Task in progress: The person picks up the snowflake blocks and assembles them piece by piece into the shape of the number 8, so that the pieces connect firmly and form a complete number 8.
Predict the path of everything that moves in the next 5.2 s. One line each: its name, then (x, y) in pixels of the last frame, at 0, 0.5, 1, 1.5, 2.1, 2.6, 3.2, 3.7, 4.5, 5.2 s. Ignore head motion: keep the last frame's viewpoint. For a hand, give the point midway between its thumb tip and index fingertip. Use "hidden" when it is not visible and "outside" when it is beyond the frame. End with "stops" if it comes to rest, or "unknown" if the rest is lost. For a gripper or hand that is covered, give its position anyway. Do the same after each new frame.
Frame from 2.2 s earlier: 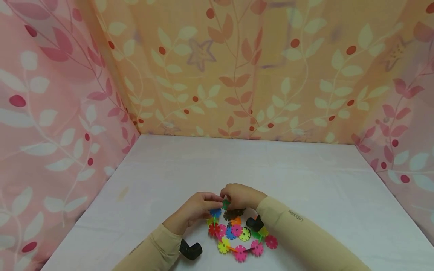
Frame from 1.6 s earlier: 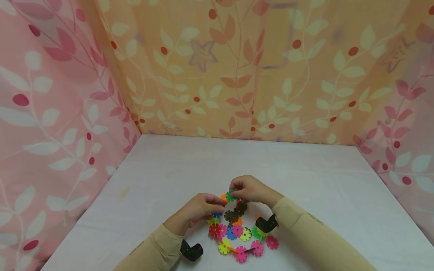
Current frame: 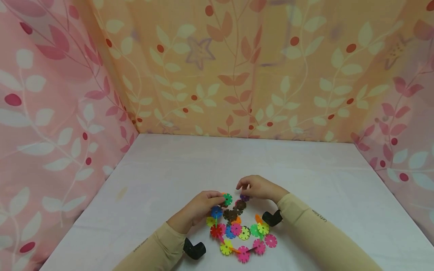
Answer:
multicolored snowflake block chain: (227, 248) (226, 249) (226, 249) (227, 249) (226, 249) (226, 249) (230, 254) (231, 256) (231, 260) (236, 258)
green snowflake block: (227, 199) (226, 200) (225, 200) (224, 199) (224, 200) (224, 200) (228, 204) (227, 211) (223, 217) (223, 211)
purple snowflake block: (245, 197) (243, 197) (233, 197) (232, 197) (232, 197) (232, 197) (234, 200) (236, 205) hidden hidden
left hand: (226, 201) (225, 203) (225, 202) (224, 201) (224, 202) (223, 202) (227, 205) (234, 209) (234, 213) (232, 206)
right hand: (237, 194) (242, 197) (233, 200) (232, 201) (233, 201) (233, 201) (232, 204) (236, 208) (244, 209) (245, 202)

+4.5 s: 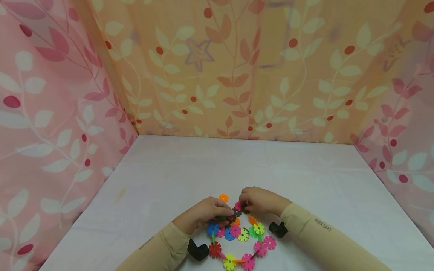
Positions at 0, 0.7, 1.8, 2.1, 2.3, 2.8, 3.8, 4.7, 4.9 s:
multicolored snowflake block chain: (230, 262) (234, 260) (234, 259) (234, 260) (235, 261) (236, 260) (240, 260) (244, 260) (248, 262)
brown snowflake block: (244, 206) (243, 202) (237, 202) (236, 203) (236, 203) (233, 203) (235, 209) stops
left hand: (233, 215) (231, 208) (231, 207) (232, 208) (233, 208) (230, 206) (233, 209) stops
right hand: (243, 211) (244, 204) (236, 202) (235, 203) (235, 204) (252, 220) (245, 214) stops

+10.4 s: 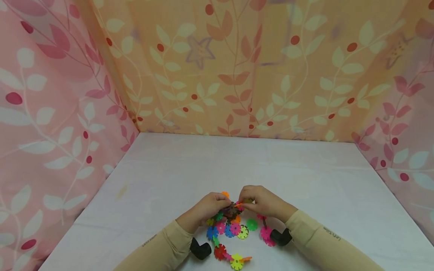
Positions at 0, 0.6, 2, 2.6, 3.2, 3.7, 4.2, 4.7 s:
multicolored snowflake block chain: (237, 262) (238, 261) (228, 259) (235, 258) (235, 256) (236, 255) (234, 244) (234, 226)
green snowflake block: (218, 216) (218, 217) (209, 219) (218, 212) (218, 212) (218, 212) (216, 206) (214, 202)
purple snowflake block: hidden hidden (217, 213) (221, 210) (225, 207) (226, 208) (223, 205) (220, 198)
brown snowflake block: (231, 208) (231, 207) (222, 209) (229, 201) (231, 204) (230, 204) (230, 205) (227, 196)
pink snowflake block: (239, 205) (239, 205) (239, 205) (239, 205) (239, 205) (239, 205) (247, 201) (248, 200)
left hand: (231, 206) (231, 210) (223, 209) (227, 201) (226, 200) (240, 257) (235, 241) (237, 231)
right hand: (240, 208) (241, 210) (252, 205) (243, 207) (245, 224) (247, 250) (247, 237) (247, 226)

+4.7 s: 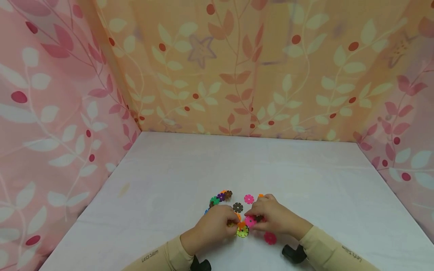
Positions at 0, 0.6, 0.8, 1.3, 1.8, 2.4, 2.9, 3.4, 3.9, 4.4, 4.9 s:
multicolored snowflake block chain: (234, 224) (236, 223) (236, 222) (237, 238) (242, 252) stops
green snowflake block: (215, 200) (216, 198) (216, 197) (217, 201) (219, 214) hidden hidden hidden hidden (219, 213) (218, 211)
purple snowflake block: (221, 196) (222, 193) (221, 193) (223, 196) (225, 199) (228, 203) (227, 203) (227, 202) (226, 201) hidden hidden
left hand: (237, 229) (237, 222) (238, 221) (240, 229) (224, 209) (224, 211) (226, 208) (226, 208) (226, 209) (228, 208) (229, 207)
right hand: (248, 225) (246, 223) (245, 224) (247, 234) (242, 216) (234, 202) (236, 196) (232, 199) (231, 200) (231, 199) (237, 196)

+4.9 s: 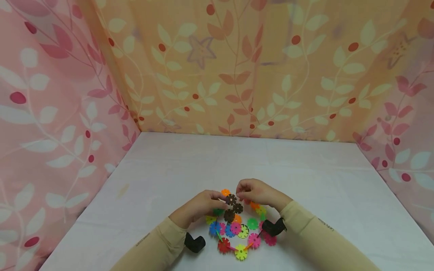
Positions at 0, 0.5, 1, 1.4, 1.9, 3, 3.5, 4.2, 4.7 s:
green snowflake block: (218, 212) (218, 211) (217, 212) (217, 211) (219, 211) (217, 212) (214, 215) (207, 222) (203, 226)
right hand: (237, 197) (249, 207) (250, 205) (258, 208) (240, 206) (235, 205) (238, 204) (259, 225) (268, 239)

